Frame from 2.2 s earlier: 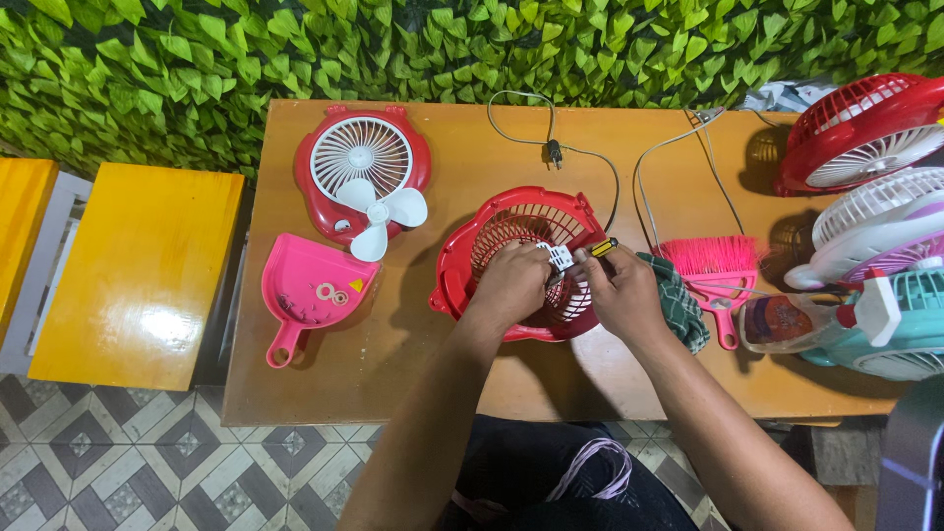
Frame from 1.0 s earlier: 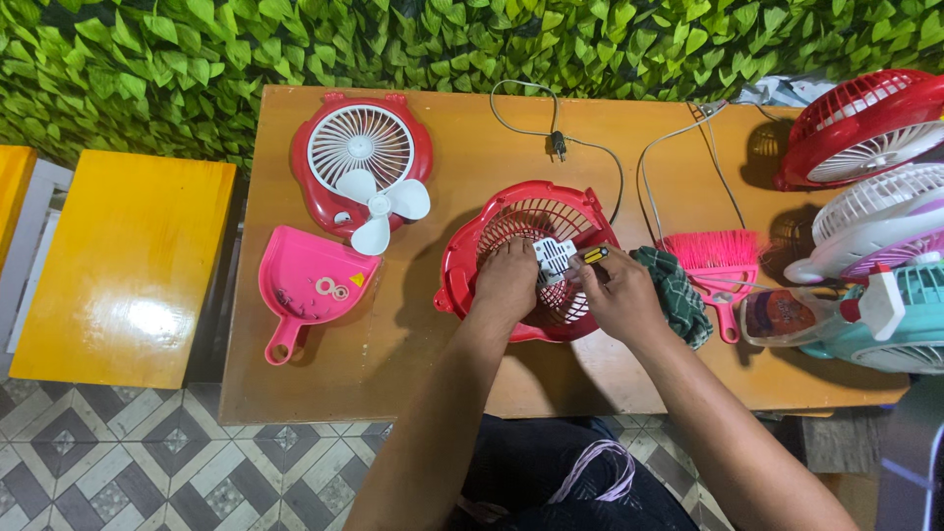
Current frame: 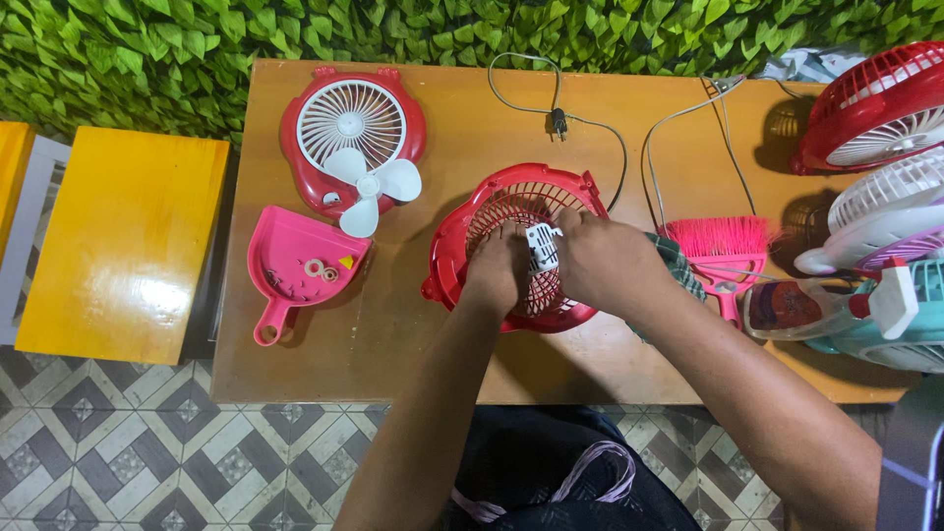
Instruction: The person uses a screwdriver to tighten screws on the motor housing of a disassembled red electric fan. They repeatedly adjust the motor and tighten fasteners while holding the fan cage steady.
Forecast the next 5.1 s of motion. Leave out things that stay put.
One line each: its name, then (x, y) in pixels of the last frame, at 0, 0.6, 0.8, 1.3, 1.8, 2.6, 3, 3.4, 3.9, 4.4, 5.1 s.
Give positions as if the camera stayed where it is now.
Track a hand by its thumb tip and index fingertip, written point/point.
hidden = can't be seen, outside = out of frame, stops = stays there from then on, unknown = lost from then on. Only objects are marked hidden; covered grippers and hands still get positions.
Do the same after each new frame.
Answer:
left hand: (516, 254)/(515, 235) (521, 263)/(512, 233) (521, 268)/(520, 230) (517, 260)/(517, 235) (521, 275)/(519, 232) (517, 280)/(511, 233) (520, 276)/(514, 237) (516, 272)/(511, 241) (517, 271)/(512, 231) (514, 263)/(510, 234) (520, 273)/(514, 235)
right hand: (555, 244)/(570, 229) (566, 268)/(559, 237) (548, 263)/(540, 221) (557, 249)/(558, 206) (564, 246)/(546, 203) (575, 269)/(575, 261) (566, 263)/(579, 264) (561, 259)/(550, 237) (563, 258)/(562, 250) (545, 247)/(570, 256) (547, 238)/(562, 234)

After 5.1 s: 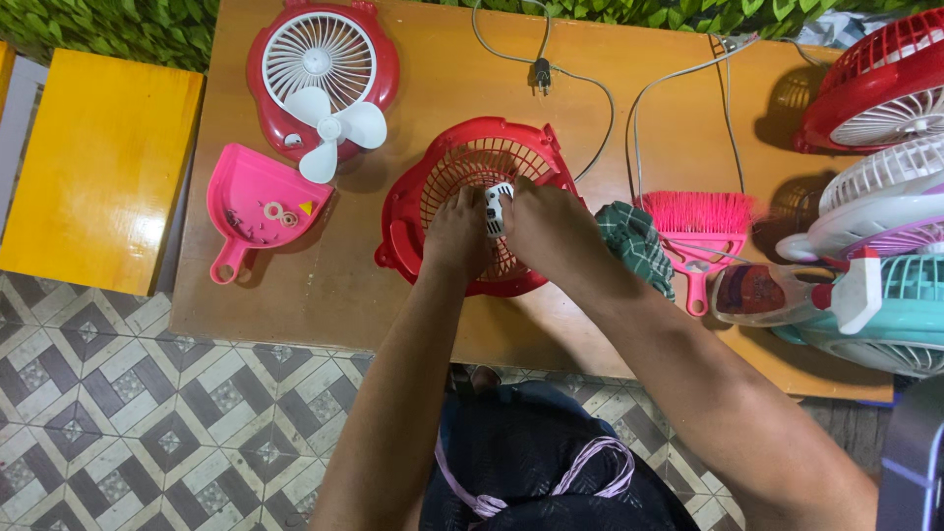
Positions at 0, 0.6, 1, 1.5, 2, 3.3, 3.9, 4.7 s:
red fan cage with white motor housing: (481, 207) (492, 199) (497, 209) (507, 212) (507, 212) (507, 212) (503, 214) (500, 208)
yellow and black screwdriver: hidden (646, 267) (587, 297) (580, 289) (577, 292) (587, 299) stops
left hand: (483, 237)/(480, 195) (478, 237)/(463, 185) (460, 245)/(433, 189) (194, 219)/(195, 220) (216, 219)/(208, 213) (275, 227)/(258, 222) (452, 205)/(462, 193) (485, 186)/(488, 181)
right hand: (501, 201)/(522, 198) (629, 256)/(639, 224) (582, 303)/(579, 296) (575, 299)/(582, 293) (573, 301)/(582, 293) (580, 307)/(588, 295) stops

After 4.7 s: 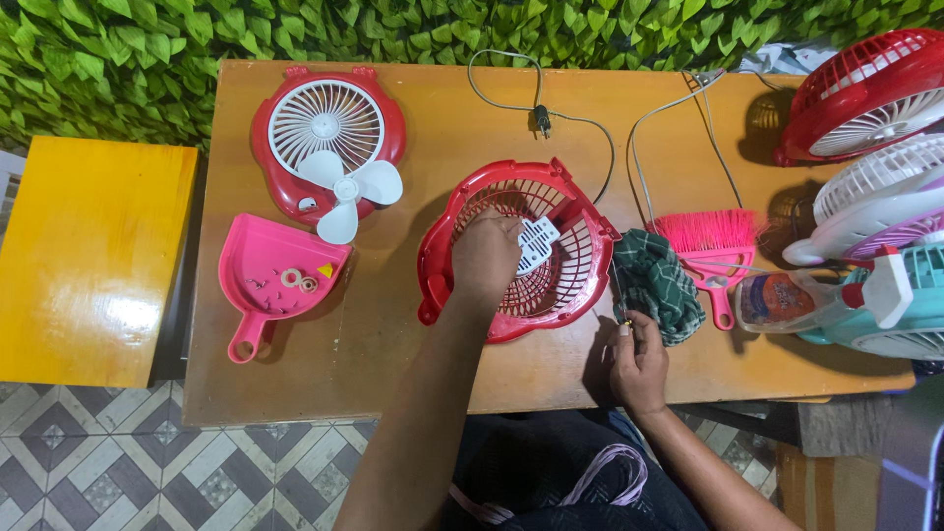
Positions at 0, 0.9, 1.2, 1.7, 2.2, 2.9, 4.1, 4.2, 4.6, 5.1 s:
yellow and black screwdriver: (625, 320) (649, 236) (572, 208) (556, 206) (538, 213) hidden hidden hidden hidden hidden
left hand: (519, 228)/(519, 224) (520, 282)/(498, 240) (509, 279)/(502, 252) (509, 280)/(501, 258) (510, 273)/(499, 245) (507, 267)/(496, 245) (514, 274)/(493, 239) (525, 275)/(492, 238) (526, 270)/(488, 235) (521, 268)/(491, 231)
right hand: (623, 328)/(623, 317) (633, 235)/(629, 225) (556, 207)/(569, 206) (541, 210)/(556, 206) (542, 228)/(540, 215) (512, 212)/(538, 204) (506, 214)/(522, 197) (505, 205)/(537, 199) (531, 223)/(535, 212) (515, 225)/(518, 202)

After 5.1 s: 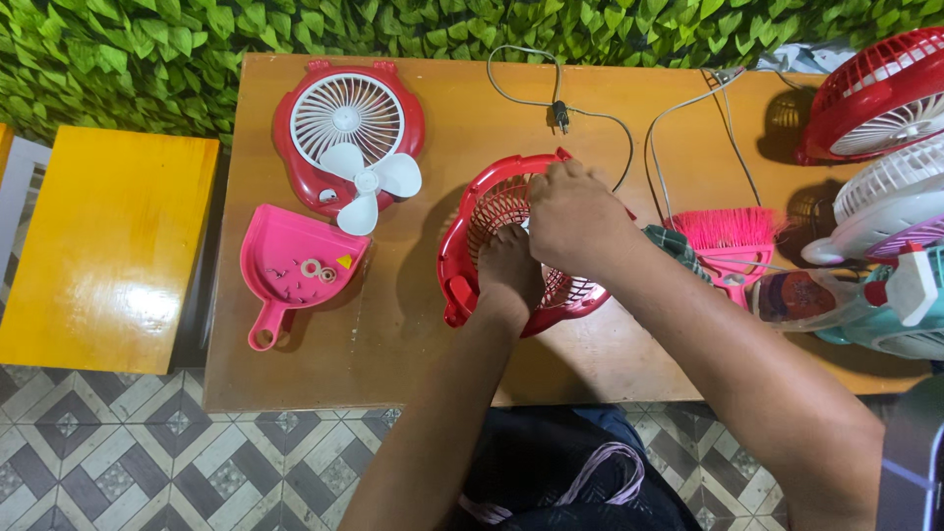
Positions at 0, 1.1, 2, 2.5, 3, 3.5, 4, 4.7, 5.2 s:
yellow and black screwdriver: hidden hidden hidden hidden hidden (547, 195) (557, 194) (693, 291) (622, 317)
left hand: (540, 263)/(511, 226) (538, 264)/(511, 229) (538, 264)/(512, 232) (535, 264)/(510, 230) (547, 265)/(510, 229) (542, 263)/(514, 230) (521, 259)/(504, 227) (524, 275)/(511, 233) (266, 292)/(259, 286)
right hand: (540, 219)/(543, 196) (537, 218)/(533, 189) (552, 219)/(555, 211) (547, 207)/(556, 207) (545, 200)/(552, 180) (534, 198)/(547, 192) (544, 200)/(557, 195) (677, 280)/(673, 265) (610, 317)/(621, 296)

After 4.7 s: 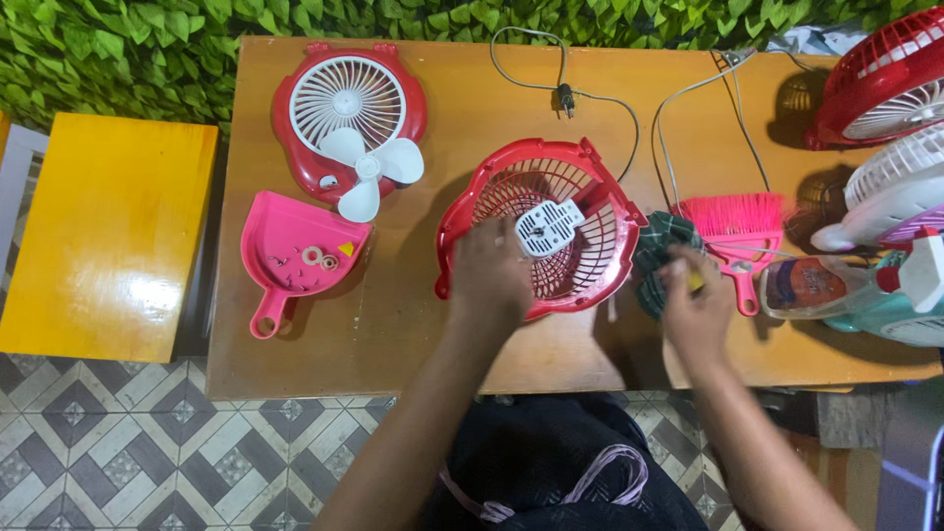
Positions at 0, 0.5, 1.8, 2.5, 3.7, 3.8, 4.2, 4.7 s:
yellow and black screwdriver: (693, 277) (621, 305) (659, 304) (582, 283) (501, 252) stops
left hand: (520, 263)/(506, 220) (260, 282)/(252, 276) (428, 264)/(426, 267) (536, 274)/(534, 284) (446, 285)/(461, 289) stops
right hand: (677, 266)/(672, 251) (609, 305)/(620, 283) (655, 315)/(660, 295) (549, 283)/(551, 268) (488, 260)/(489, 253) stops

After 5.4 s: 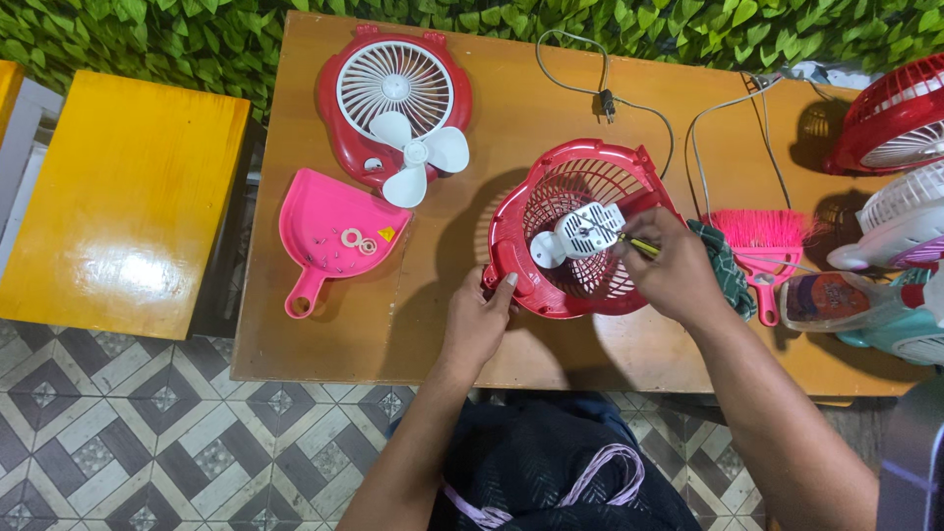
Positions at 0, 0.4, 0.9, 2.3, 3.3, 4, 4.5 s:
yellow and black screwdriver: (634, 243) (638, 243) (607, 251) (552, 248) (557, 250) stops
right hand: (618, 245)/(627, 235) (626, 244)/(630, 235) (603, 256)/(610, 246) (556, 229)/(577, 221) (558, 235)/(579, 234) (564, 240)/(572, 221) (563, 235)/(566, 217)

